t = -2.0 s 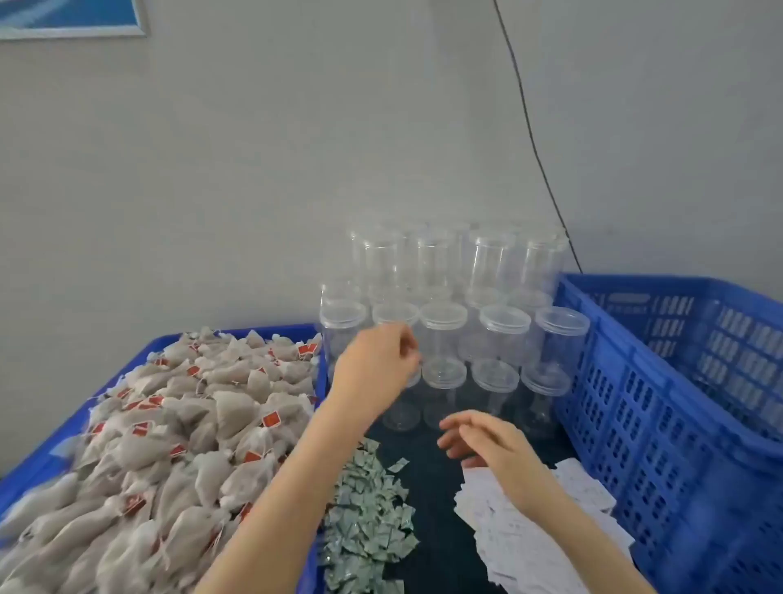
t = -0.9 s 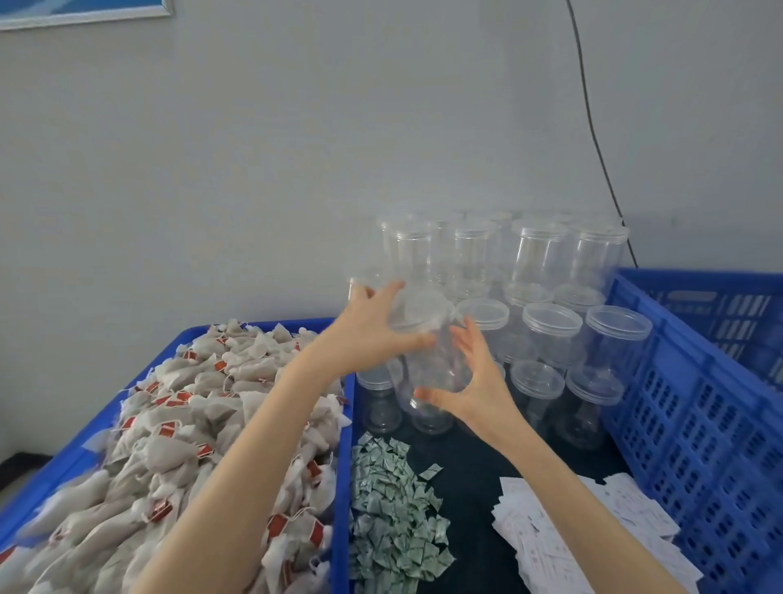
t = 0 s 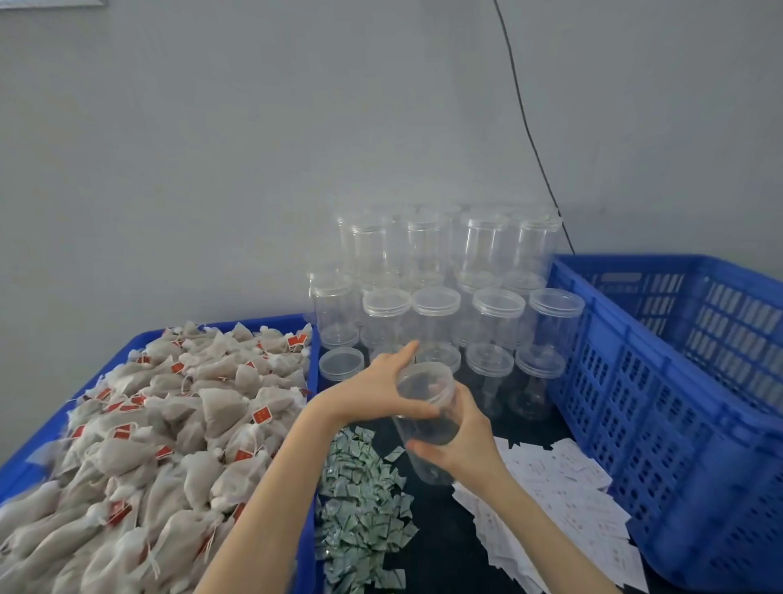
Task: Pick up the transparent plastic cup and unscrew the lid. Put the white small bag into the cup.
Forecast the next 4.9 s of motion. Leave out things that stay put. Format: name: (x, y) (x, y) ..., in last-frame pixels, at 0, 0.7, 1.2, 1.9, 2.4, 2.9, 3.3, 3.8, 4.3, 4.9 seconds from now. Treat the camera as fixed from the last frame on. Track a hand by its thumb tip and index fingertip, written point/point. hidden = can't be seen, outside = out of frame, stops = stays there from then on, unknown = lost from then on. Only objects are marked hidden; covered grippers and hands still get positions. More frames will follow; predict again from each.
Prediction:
clear plastic cup: (427, 416) (433, 429) (438, 426) (439, 432) (440, 433) (439, 435) (445, 429) (472, 417) (477, 412) (456, 396)
clear plastic lid: (425, 383) (431, 391) (429, 397) (427, 409) (428, 415) (423, 414) (428, 411) (419, 376) (424, 434) (420, 440)
left hand: (440, 411)/(423, 340) (469, 403)/(448, 352) (450, 420)/(435, 366) (467, 419)/(437, 359) (447, 447)/(442, 372) (457, 423)/(429, 387) (464, 390)/(432, 354) (440, 363)/(397, 353) (449, 444)/(403, 425) (408, 432)/(392, 417)
right hand: (403, 448)/(429, 389) (401, 456)/(432, 397) (410, 456)/(442, 395) (416, 457)/(452, 398) (413, 458)/(448, 397) (418, 461)/(452, 403) (420, 454)/(460, 398) (443, 446)/(490, 396) (446, 438)/(492, 392) (424, 419)/(468, 374)

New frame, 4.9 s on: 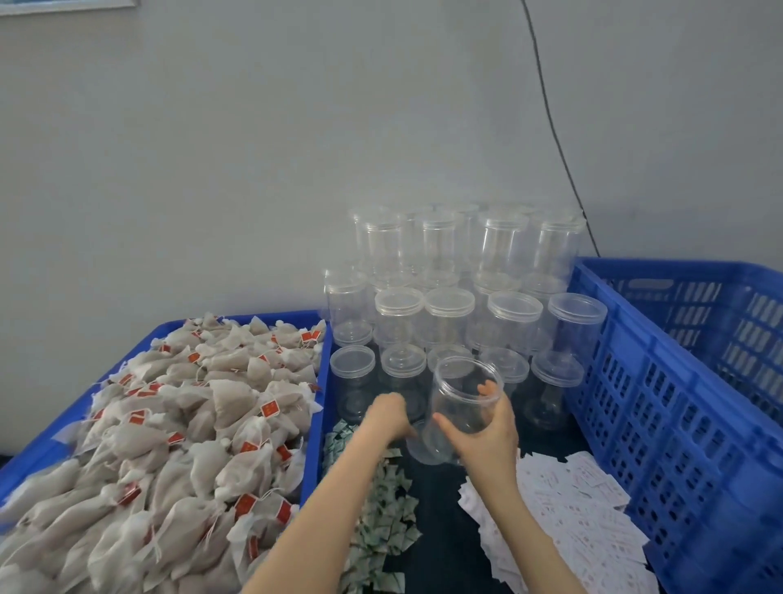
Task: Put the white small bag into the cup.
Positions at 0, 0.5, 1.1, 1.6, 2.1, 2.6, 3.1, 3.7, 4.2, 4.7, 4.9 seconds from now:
clear plastic cup: (464, 400) (373, 434) (348, 448) (357, 452) (346, 450) (344, 447) (347, 454) (351, 453) (344, 452) (348, 454) (354, 455)
white tea bag: hidden hidden (317, 346) (361, 437) (344, 475) (342, 471) (343, 475) hidden hidden hidden hidden
white tea bag: hidden hidden hidden hidden hidden (265, 344) (344, 420) (349, 457) (345, 457) hidden hidden
white tea bag: hidden hidden hidden hidden hidden hidden hidden hidden (250, 371) (343, 412) (360, 431)
left hand: (414, 434)/(399, 417) (278, 391)/(280, 388) (305, 338)/(315, 330) (343, 427)/(361, 420) (222, 406)/(230, 397) (246, 344)/(256, 328) (330, 417)/(347, 398) (256, 423)/(256, 418) (248, 364)/(247, 361) (345, 400)/(344, 393) (353, 431)/(360, 420)
right hand: (429, 421)/(478, 379) (342, 472)/(384, 405) (321, 491)/(357, 422) (324, 488)/(358, 423) (318, 495)/(353, 426) (316, 491)/(352, 420) (318, 493)/(353, 424) (324, 495)/(361, 426) (316, 495)/(353, 426) (318, 496)/(353, 426) (322, 493)/(356, 425)

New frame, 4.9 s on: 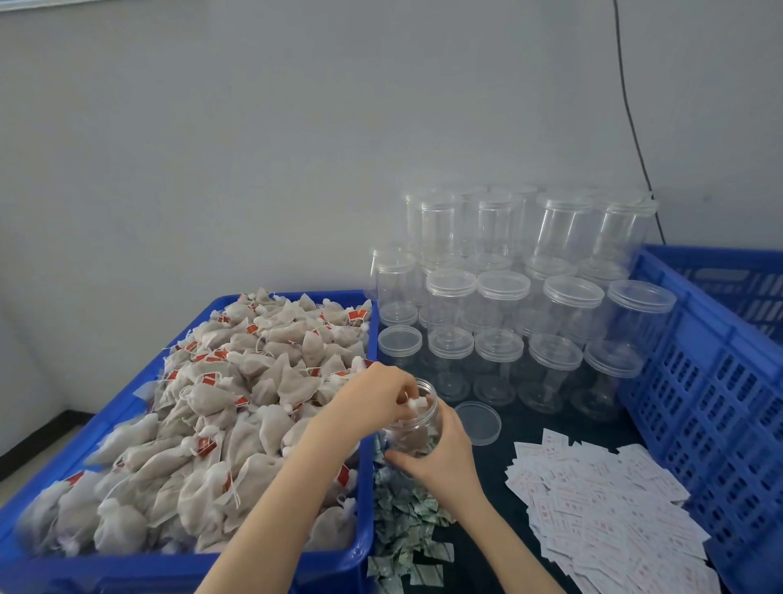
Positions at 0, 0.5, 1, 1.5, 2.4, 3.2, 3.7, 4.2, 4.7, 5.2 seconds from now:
white tea bag: (416, 405) (410, 421) (409, 422) (406, 421) hidden hidden hidden hidden hidden hidden
white tea bag: hidden hidden hidden (326, 316) (421, 396) (423, 424) (422, 428) (419, 427) (419, 421) hidden
white tea bag: hidden hidden hidden hidden hidden hidden (356, 357) (348, 344) (391, 337) (430, 416)
left hand: (410, 404)/(416, 395) (401, 403)/(417, 401) (295, 379)/(304, 377) (317, 305)/(321, 299) (419, 381)/(421, 375) (361, 378)/(369, 360) (359, 367)/(359, 370) (327, 319)/(335, 319) (379, 302)/(391, 305) (426, 396)/(429, 402)

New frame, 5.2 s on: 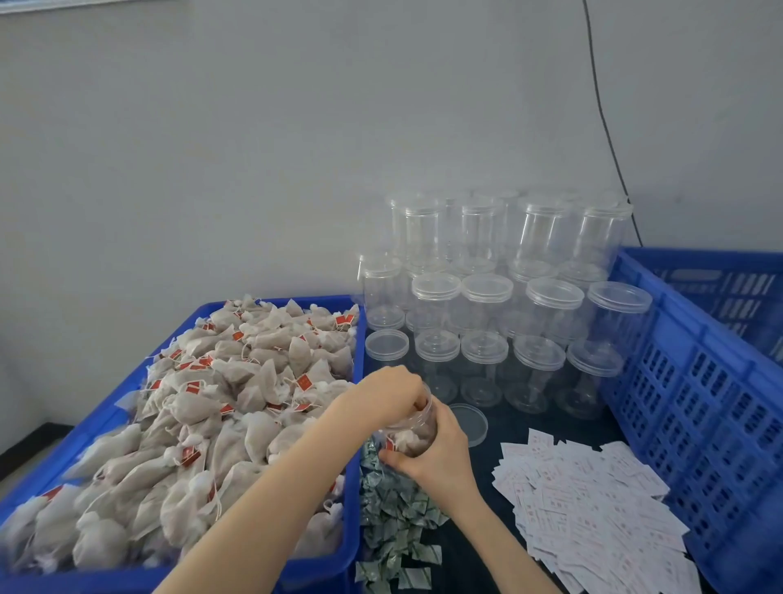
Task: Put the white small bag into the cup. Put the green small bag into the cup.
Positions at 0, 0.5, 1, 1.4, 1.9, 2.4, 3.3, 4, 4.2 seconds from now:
clear plastic cup: (409, 427) (408, 408) (428, 419) (495, 436) (486, 450) (483, 458) (508, 435) (598, 407) (614, 413)
white tea bag: (416, 419) (413, 403) (434, 414) (500, 432) (493, 447) (489, 455) (518, 430) (606, 405) (621, 409)
left hand: (412, 399)/(415, 405) (390, 362)/(403, 354) (390, 368)/(401, 367) (427, 423)/(430, 413) (424, 444)/(424, 438) (409, 424)/(413, 417) (495, 416)/(509, 429) (571, 474)/(563, 462) (571, 482)/(566, 478)
right hand: (378, 459)/(411, 396) (380, 444)/(414, 385) (400, 456)/(435, 397) (464, 468)/(503, 417) (458, 486)/(493, 433) (453, 492)/(487, 439) (475, 465)/(511, 411) (564, 431)/(616, 384) (579, 436)/(633, 394)

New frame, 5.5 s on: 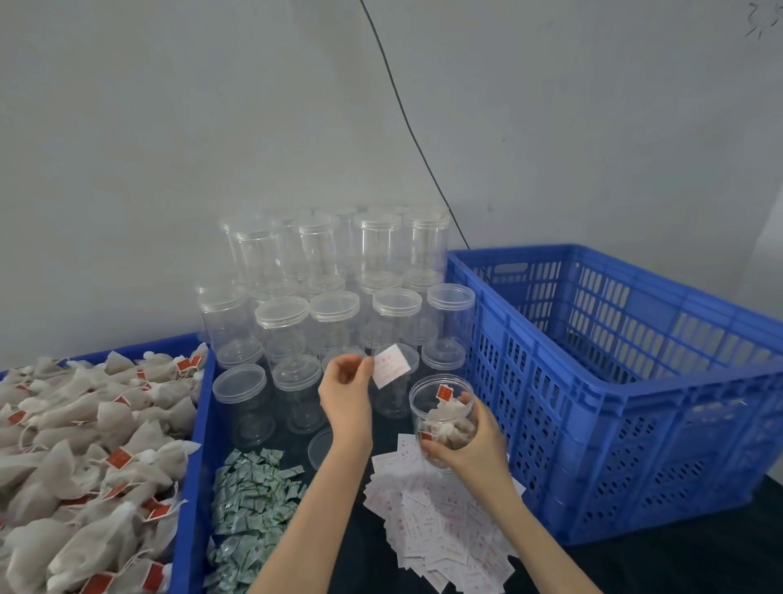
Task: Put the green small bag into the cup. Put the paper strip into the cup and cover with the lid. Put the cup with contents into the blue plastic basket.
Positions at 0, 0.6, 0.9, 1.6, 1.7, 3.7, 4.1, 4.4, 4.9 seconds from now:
clear plastic cup: (444, 415) (426, 403) (424, 383) (449, 342) (461, 322) hidden hidden hidden hidden
white paper slip: (390, 365) (420, 386) (419, 357) (439, 300) (457, 279) hidden hidden hidden hidden
left hand: (367, 361)/(363, 359) (409, 368)/(413, 358) (434, 389)/(398, 323) (459, 332)/(438, 284) (464, 307)/(441, 269) (403, 314)/(417, 305) (311, 315)/(275, 287) (305, 333)/(250, 303) (294, 326)/(245, 311)
right hand: (415, 446)/(456, 391) (399, 430)/(431, 377) (405, 403)/(433, 345) (422, 316)/(438, 272) (435, 285)/(458, 252) (550, 358)/(553, 366) (375, 315)/(367, 317) (318, 359)/(311, 357) (320, 385)/(311, 383)

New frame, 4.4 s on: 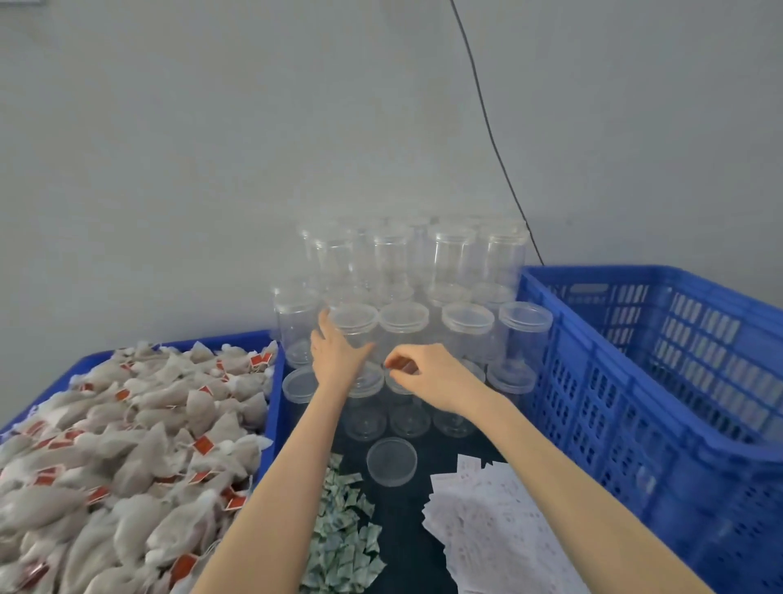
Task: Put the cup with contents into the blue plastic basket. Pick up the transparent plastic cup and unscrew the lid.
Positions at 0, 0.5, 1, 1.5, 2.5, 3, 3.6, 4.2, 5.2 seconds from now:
clear plastic cup: (356, 342) (347, 345) (402, 381) (415, 417) (422, 434) (402, 449) (408, 442) (411, 432) (402, 432)
clear plastic lid: (352, 318) (345, 315) (401, 337) (409, 387) (417, 401) (399, 417) (403, 415) (407, 403) (399, 399)
left hand: (374, 343)/(324, 308) (365, 335)/(319, 316) (412, 366)/(375, 331) (437, 393)/(405, 358) (411, 422)/(398, 356) (439, 430)/(409, 366) (418, 448)/(415, 374) (429, 424)/(395, 363) (432, 412)/(395, 352)
right hand: (390, 372)/(382, 369) (389, 398)/(380, 394) (374, 387)/(410, 337) (384, 421)/(396, 401) (392, 455)/(432, 395) (374, 472)/(411, 407) (381, 470)/(416, 398) (385, 460)/(418, 392) (373, 456)/(404, 394)

